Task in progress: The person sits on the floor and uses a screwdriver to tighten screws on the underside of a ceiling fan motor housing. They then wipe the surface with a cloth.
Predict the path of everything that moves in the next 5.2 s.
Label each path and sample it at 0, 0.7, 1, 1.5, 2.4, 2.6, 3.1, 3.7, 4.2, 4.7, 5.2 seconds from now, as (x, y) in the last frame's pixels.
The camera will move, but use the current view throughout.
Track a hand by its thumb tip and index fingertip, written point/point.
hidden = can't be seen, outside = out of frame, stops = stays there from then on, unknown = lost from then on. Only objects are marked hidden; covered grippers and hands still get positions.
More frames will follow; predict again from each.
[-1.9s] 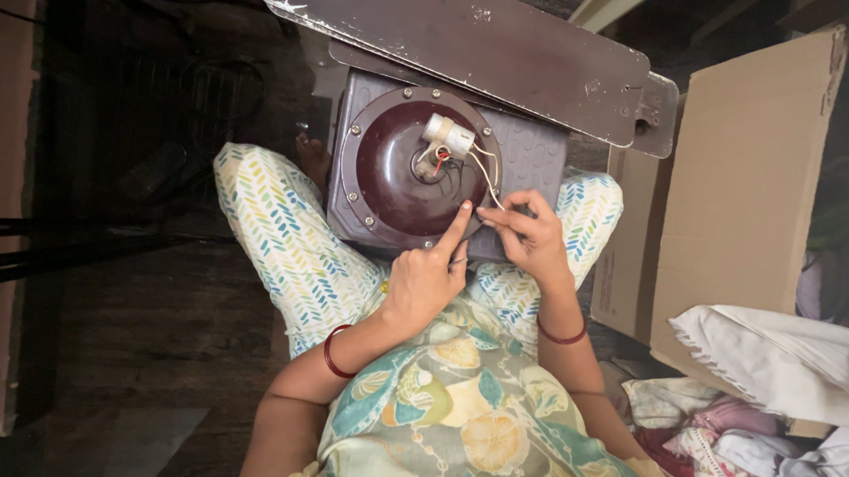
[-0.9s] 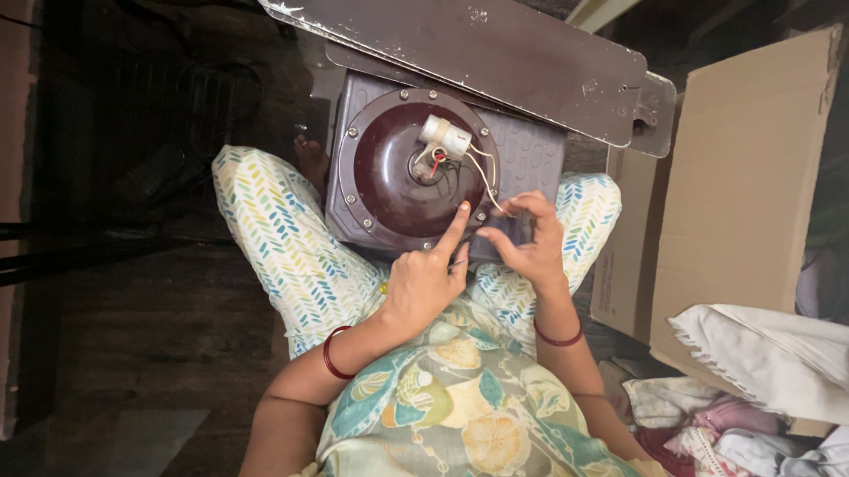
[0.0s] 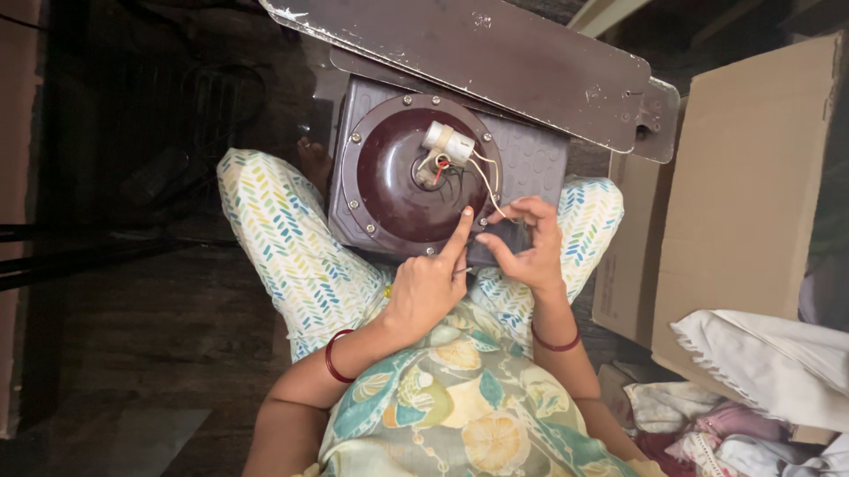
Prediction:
round maroon fan motor housing: (422, 174) (422, 174) (423, 176) (419, 176) (423, 176) (423, 173) (422, 170) (421, 177) (422, 181) (444, 173) (444, 173)
small yellow screwdriver: hidden (361, 259) (361, 259) (361, 259) (361, 259) (361, 259) (361, 259) (361, 259) (361, 259) (361, 259) (562, 184)
left hand: (463, 255)/(468, 206) (459, 262)/(457, 209) (439, 261)/(435, 190) (455, 255)/(436, 188) (458, 256)/(418, 173) (464, 251)/(419, 179) (467, 244)/(419, 180) (469, 249)/(418, 180) (469, 249)/(420, 183) (495, 277)/(473, 238) (537, 212)/(557, 156)
right hand: (483, 233)/(518, 205) (487, 227)/(506, 195) (489, 223)/(513, 207) (492, 210)/(511, 208) (498, 207)/(504, 205) (501, 199)/(505, 200) (495, 190)/(498, 188) (496, 162)/(494, 147) (493, 165)/(500, 160) (542, 189)/(547, 186) (608, 271)/(608, 266)

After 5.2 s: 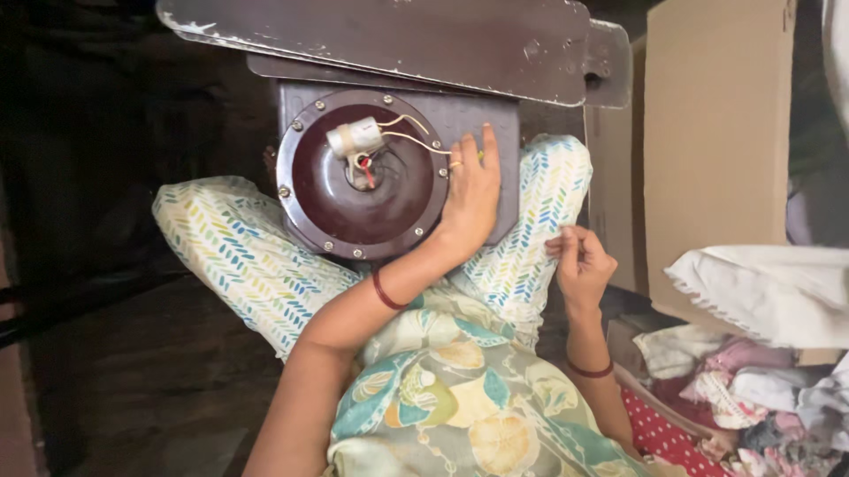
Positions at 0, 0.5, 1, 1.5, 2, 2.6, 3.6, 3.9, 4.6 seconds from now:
light blue cloth: hidden hidden hidden hidden (441, 302) (411, 188) (447, 201) (425, 199) (408, 202)
left hand: (478, 185)/(483, 124) (429, 295)/(416, 295) (413, 279)/(398, 285) (391, 282)/(380, 287) (405, 316)/(405, 269) (378, 241)/(379, 165) (393, 295)/(362, 229) (364, 222)/(305, 165) (357, 229)/(282, 178)
right hand: (564, 230)/(564, 225) (546, 267)/(543, 256) (406, 240)/(398, 222) (395, 245)/(396, 229) (451, 282)/(454, 279) (427, 310)/(404, 254) (463, 244)/(471, 220) (376, 237)/(371, 202) (370, 248)/(357, 209)

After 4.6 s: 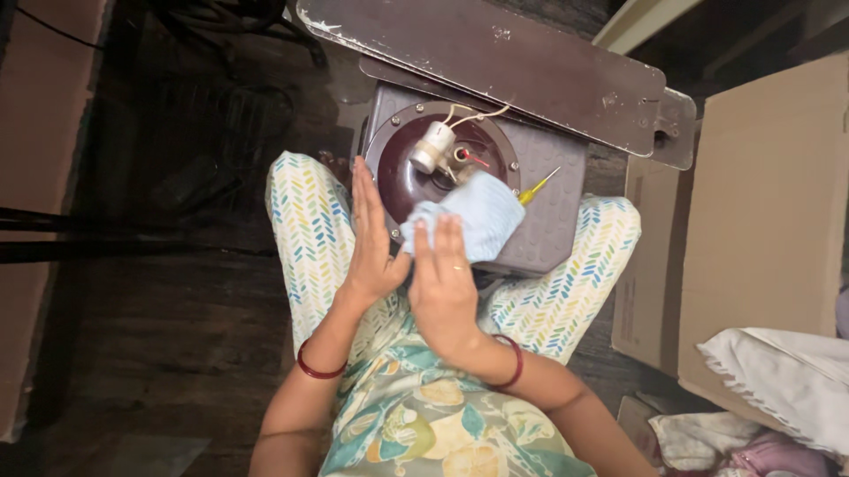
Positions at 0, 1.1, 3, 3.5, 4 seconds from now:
round maroon fan motor housing: (442, 179) (439, 185) (447, 159) stops
light blue cloth: (471, 219) (490, 160) (546, 184) (583, 184) (583, 184)
right hand: (423, 254)/(424, 214) (455, 129)/(427, 110) (527, 223)/(534, 203) (543, 252)/(547, 229) (590, 272)/(594, 258)

